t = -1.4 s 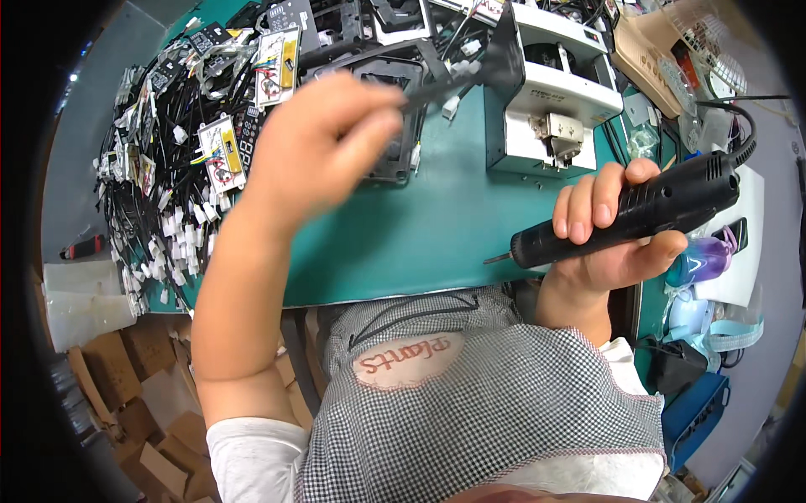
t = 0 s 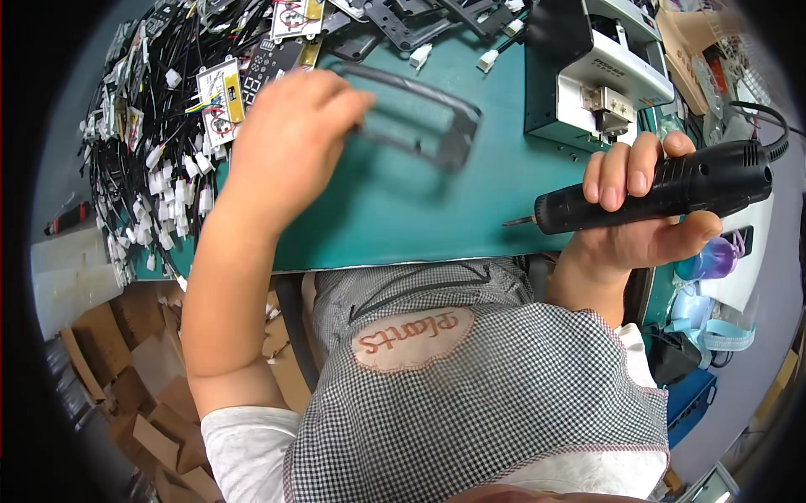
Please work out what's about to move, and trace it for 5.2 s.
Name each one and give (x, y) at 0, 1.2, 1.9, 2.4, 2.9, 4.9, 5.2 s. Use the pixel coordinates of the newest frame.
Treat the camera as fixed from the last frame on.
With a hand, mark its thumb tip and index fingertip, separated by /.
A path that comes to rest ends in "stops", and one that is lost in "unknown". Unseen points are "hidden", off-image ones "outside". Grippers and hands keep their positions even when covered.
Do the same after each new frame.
black electric screwdriver: (655, 191) (647, 177) (666, 207) (714, 201) (737, 191) (623, 141) (648, 148)
black plastic bezel frame: (403, 116) (438, 191) (427, 186) (427, 186) (427, 186) (445, 189) (457, 182)
display module with cables: (297, 13) (297, 13) (298, 12) (165, 71) hidden (443, 187) (455, 180)
left hand: (329, 128)/(367, 100) (436, 155)/(435, 133) (291, 2)/outside unknown
right hand: (721, 251)/(677, 131) (717, 234)/(661, 119) (720, 276)/(680, 151) (761, 268)/(752, 161) (756, 246)/(748, 151) (571, 188)/(548, 87) (689, 200)/(650, 107)

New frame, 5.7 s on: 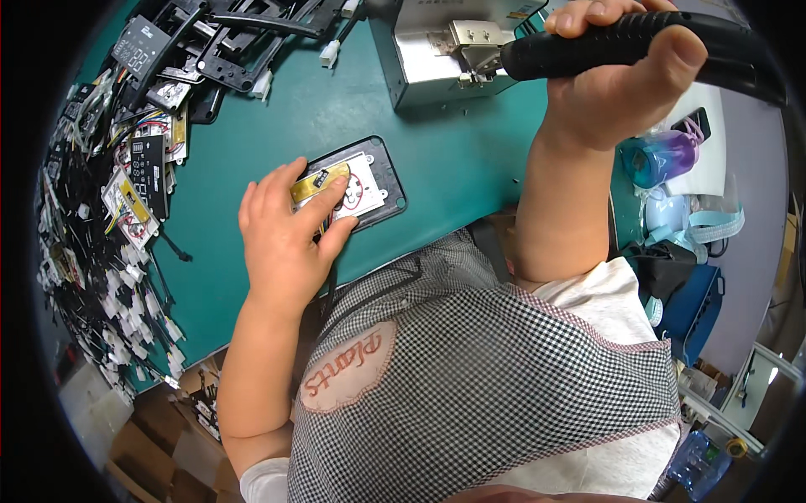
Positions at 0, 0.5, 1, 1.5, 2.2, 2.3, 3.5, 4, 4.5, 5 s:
black electric screwdriver: (636, 48) (630, 48) (533, 135) (497, 142) (628, 35) (626, 35) (279, 226) (308, 175) (478, 141) (559, 78)
black plastic bezel frame: (345, 191) (348, 188) (349, 187) (344, 192) (347, 191) (345, 191) (312, 195) (319, 201) (314, 196) (308, 189)
display module with cables: (343, 190) (345, 188) (342, 190) (340, 192) (343, 190) (340, 191) (302, 206) (310, 212) (377, 236) (439, 257)
right hand: (739, 85)/outside (739, 74)/outside (605, 251)/(478, 78) (440, 225)/(395, 91) (746, 65)/outside (732, 53)/outside (294, 316)/(235, 171) (313, 277)/(281, 118) (665, 272)/(447, 16) (695, 110)/outside

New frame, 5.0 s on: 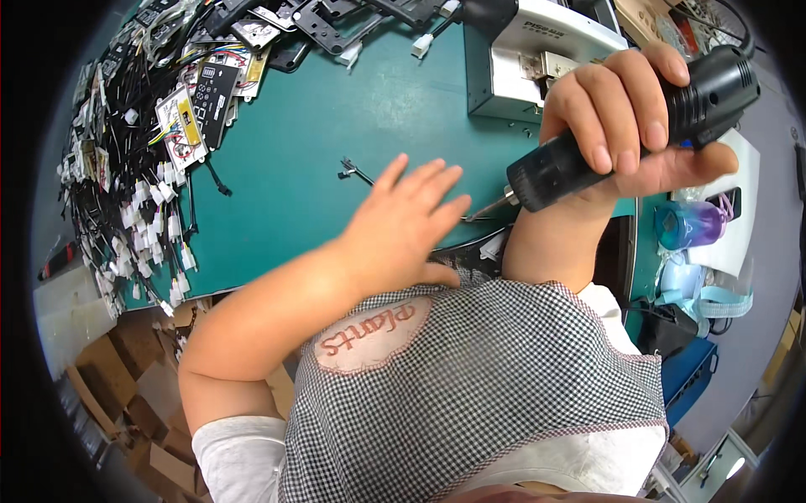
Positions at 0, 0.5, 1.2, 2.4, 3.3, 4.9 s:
black electric screwdriver: (636, 132) (703, 195) (650, 136) (555, 87) (547, 91) (711, 143)
display module with cables: (476, 258) (385, 147) hidden hidden hidden hidden
black plastic bezel frame: hidden hidden hidden (334, 157) (348, 179) (401, 176)
left hand: (448, 260)/(462, 202) (283, 205)/(282, 189) unknown
right hand: (729, 185)/(685, 79) (770, 241)/(768, 166) (729, 196)/(669, 84) (636, 98)/(541, 42) (643, 107)/(542, 35) (746, 227)/(730, 105)

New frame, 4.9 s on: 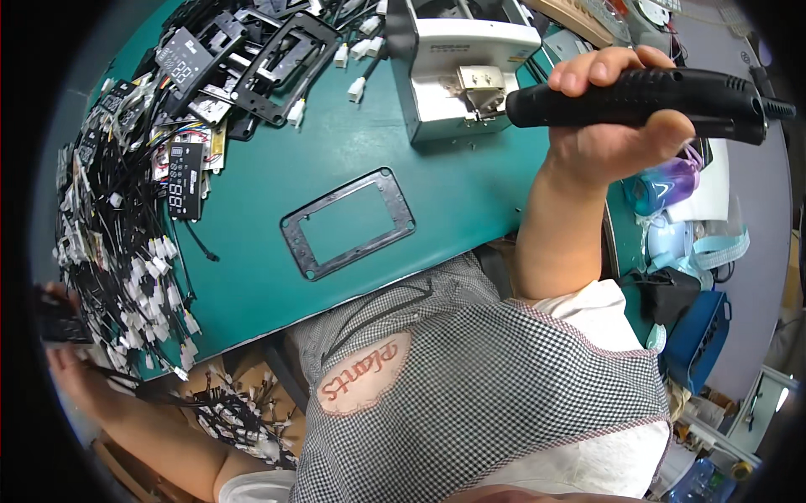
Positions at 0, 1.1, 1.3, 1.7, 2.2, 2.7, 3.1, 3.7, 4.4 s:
black electric screwdriver: (636, 101) (500, 123) (484, 114) (452, 106) (463, 95) (605, 85) (559, 130) (501, 160) (630, 93)
black plastic bezel frame: (348, 223) (355, 221) (357, 219) (356, 215) (359, 211) (382, 203) (382, 204) (374, 207) (381, 205)
display module with cables: hidden (358, 216) (357, 218) (355, 216) (358, 211) (378, 203) stops
right hand: (699, 171)/(646, 53) (592, 195)/(471, 58) (559, 169)/(463, 55) (455, 143)/(426, 66) (480, 133)/(437, 60) (692, 116)/(631, 35) (653, 194)/(557, 71) (479, 237)/(441, 122) (716, 160)/(644, 46)

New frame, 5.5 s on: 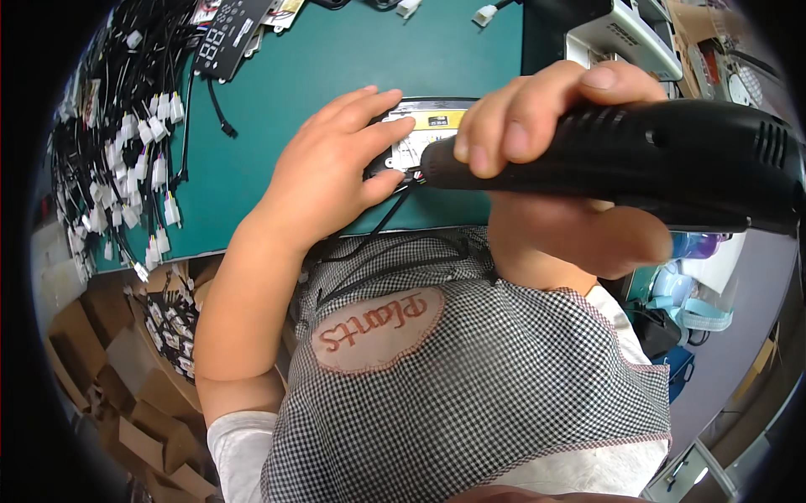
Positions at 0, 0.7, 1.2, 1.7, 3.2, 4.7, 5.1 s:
black electric screwdriver: (617, 153) (537, 121) (702, 158) (701, 119) (642, 78) (643, 79) (633, 76)
black plastic bezel frame: (435, 136) (417, 156) (434, 94) hidden hidden hidden hidden
display module with cables: (428, 137) (429, 178) (439, 109) hidden hidden hidden hidden
black plastic bezel frame: hidden hidden hidden hidden (333, 77) (380, 141) (380, 141)
left hand: (385, 170)/(406, 122) (411, 179)/(419, 120) (347, 136)/(369, 99) unknown
right hand: (653, 294)/(614, 56) (470, 250)/(429, 77) (747, 273)/(725, 103) (741, 218)/(676, 60) (708, 116)/(640, 28) (711, 121)/(642, 26) (703, 113)/(633, 27)

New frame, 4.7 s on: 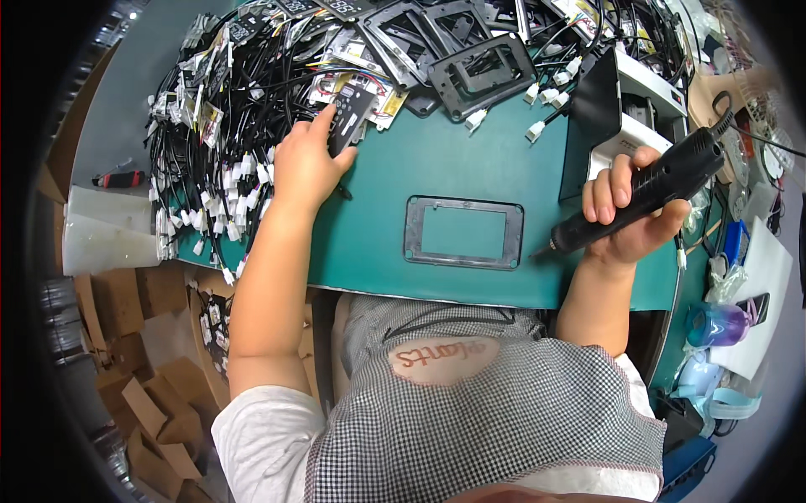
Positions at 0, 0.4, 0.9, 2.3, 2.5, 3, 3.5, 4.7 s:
black electric screwdriver: (640, 192) (634, 190) (633, 188) (694, 248) (721, 262) (722, 243) (666, 229) (725, 225)
black plastic bezel frame: (463, 233) (463, 233) (463, 233) (497, 213) (511, 225) (530, 229) stops
display module with cables: (349, 116) (123, 77) (94, 98) (492, 214) (508, 223) (523, 226) stops
left hand: (348, 149)/(329, 110) (114, 107)/(113, 99) unknown
right hand: (695, 215)/(642, 149) (689, 210)/(637, 149) (684, 206)/(635, 146) (738, 317)/(726, 212) (745, 336)/(759, 236) (743, 283)/(742, 205) (669, 289)/(666, 185) (742, 245)/(736, 187)

